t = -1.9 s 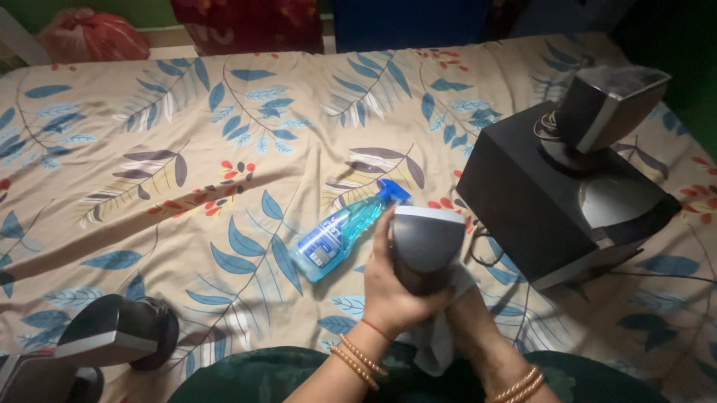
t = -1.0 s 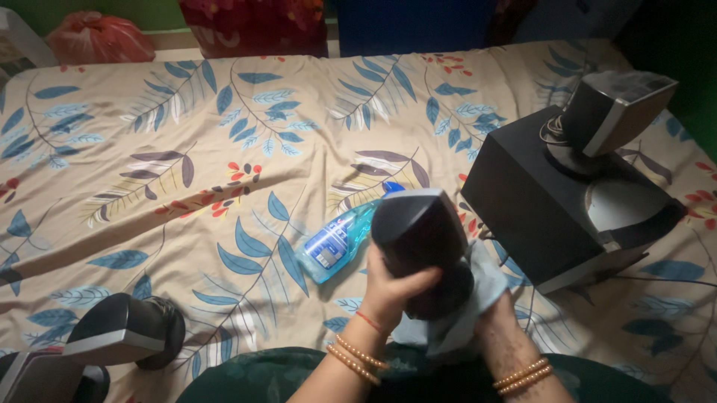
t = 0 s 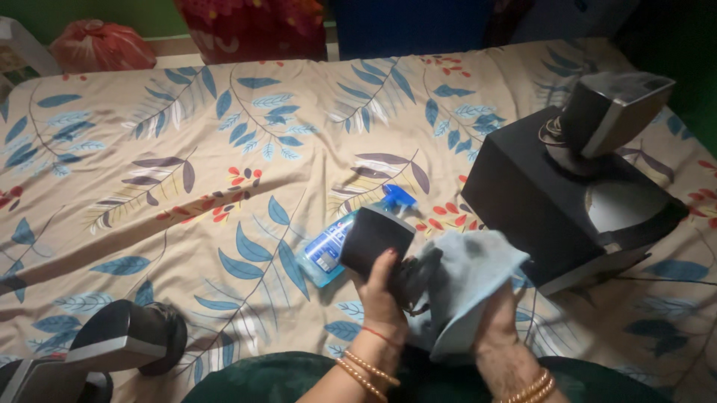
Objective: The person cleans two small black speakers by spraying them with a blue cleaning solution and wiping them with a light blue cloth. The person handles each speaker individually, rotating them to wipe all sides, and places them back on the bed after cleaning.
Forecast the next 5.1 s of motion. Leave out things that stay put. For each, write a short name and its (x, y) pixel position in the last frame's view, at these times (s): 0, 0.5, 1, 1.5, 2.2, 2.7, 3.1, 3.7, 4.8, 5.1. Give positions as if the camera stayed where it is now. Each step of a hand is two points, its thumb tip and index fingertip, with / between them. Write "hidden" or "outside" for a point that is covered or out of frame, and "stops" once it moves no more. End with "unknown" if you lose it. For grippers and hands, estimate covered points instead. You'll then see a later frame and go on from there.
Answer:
small black and silver speaker: (387, 253) (385, 247) (380, 254) (380, 255) (407, 256) (419, 255) (436, 280) (447, 286) (427, 301) (451, 311)
light blue cloth: (465, 282) (442, 300) (432, 303) (435, 301) (463, 278) (491, 261) (465, 282) (462, 248) (435, 261) (449, 287)
left hand: (389, 255)/(380, 243) (424, 260)/(341, 230) (406, 255)/(346, 247) (387, 249)/(354, 246) (407, 260)/(421, 255) (411, 255)/(408, 243) (450, 288)/(441, 257) (460, 309)/(443, 254) (440, 311)/(398, 242) (451, 353)/(436, 259)
right hand: (501, 255)/(457, 248) (425, 302)/(423, 278) (446, 282)/(451, 252) (459, 262)/(447, 253) (451, 287)/(451, 271) (474, 253)/(469, 220) (478, 252)/(470, 227) (474, 245)/(462, 238) (424, 296)/(416, 280) (451, 263)/(449, 265)

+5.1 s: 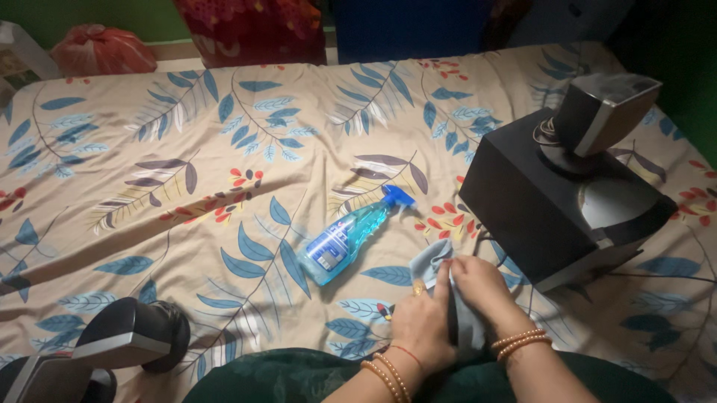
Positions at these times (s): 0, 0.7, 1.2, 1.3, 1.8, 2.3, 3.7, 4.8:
small black and silver speaker: (450, 308) (437, 313) (432, 308) (434, 307) (445, 307) hidden (434, 290) (428, 288)
light blue cloth: (448, 285) (439, 259) (435, 258) (434, 261) (450, 290) (436, 260) (449, 285) (440, 289)
left hand: (451, 350)/(435, 257) (442, 333)/(416, 240) (443, 328)/(406, 241) (436, 313)/(401, 236) (455, 341)/(420, 248) (438, 321)/(411, 243) (445, 325)/(400, 240) (443, 318)/(425, 257)
right hand: (450, 262)/(448, 264) (435, 293)/(427, 283) (429, 292)/(421, 280) (426, 309)/(415, 296) (444, 265)/(441, 257) (430, 301)/(422, 291) (451, 261)/(443, 254) (440, 256)/(440, 236)

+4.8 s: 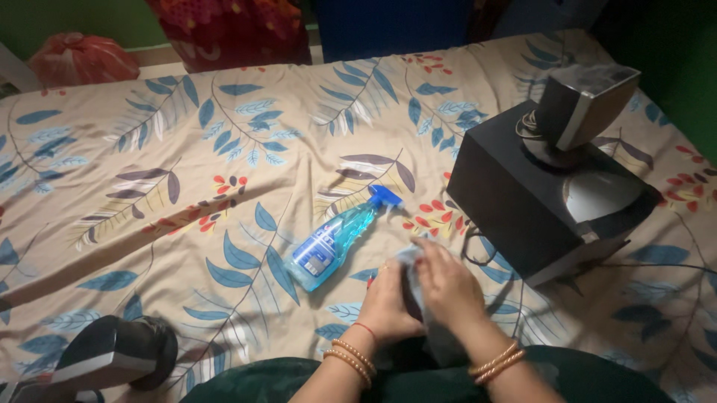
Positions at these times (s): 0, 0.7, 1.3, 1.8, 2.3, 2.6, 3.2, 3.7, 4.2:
small black and silver speaker: (412, 293) (382, 261) (369, 242) (359, 234) (384, 257) (382, 257) (367, 240) (369, 245) (387, 243)
light blue cloth: (423, 293) (451, 293) (439, 315) (422, 329) (434, 309) (440, 315) (450, 299) (449, 305) (427, 330)
left hand: (429, 323)/(408, 261) (393, 268)/(351, 230) (354, 232)/(340, 228) (334, 227)/(340, 218) (359, 244)/(377, 225) (365, 249)/(351, 229) (351, 239)/(338, 231) (350, 244)/(353, 227) (372, 251)/(346, 224)
right hand: (422, 261)/(422, 239) (485, 239)/(469, 239) (422, 277)/(419, 257) (392, 304)/(381, 290) (433, 256)/(437, 240) (431, 271)/(432, 258) (383, 307)/(378, 298) (384, 307)/(395, 287) (393, 300)/(451, 216)

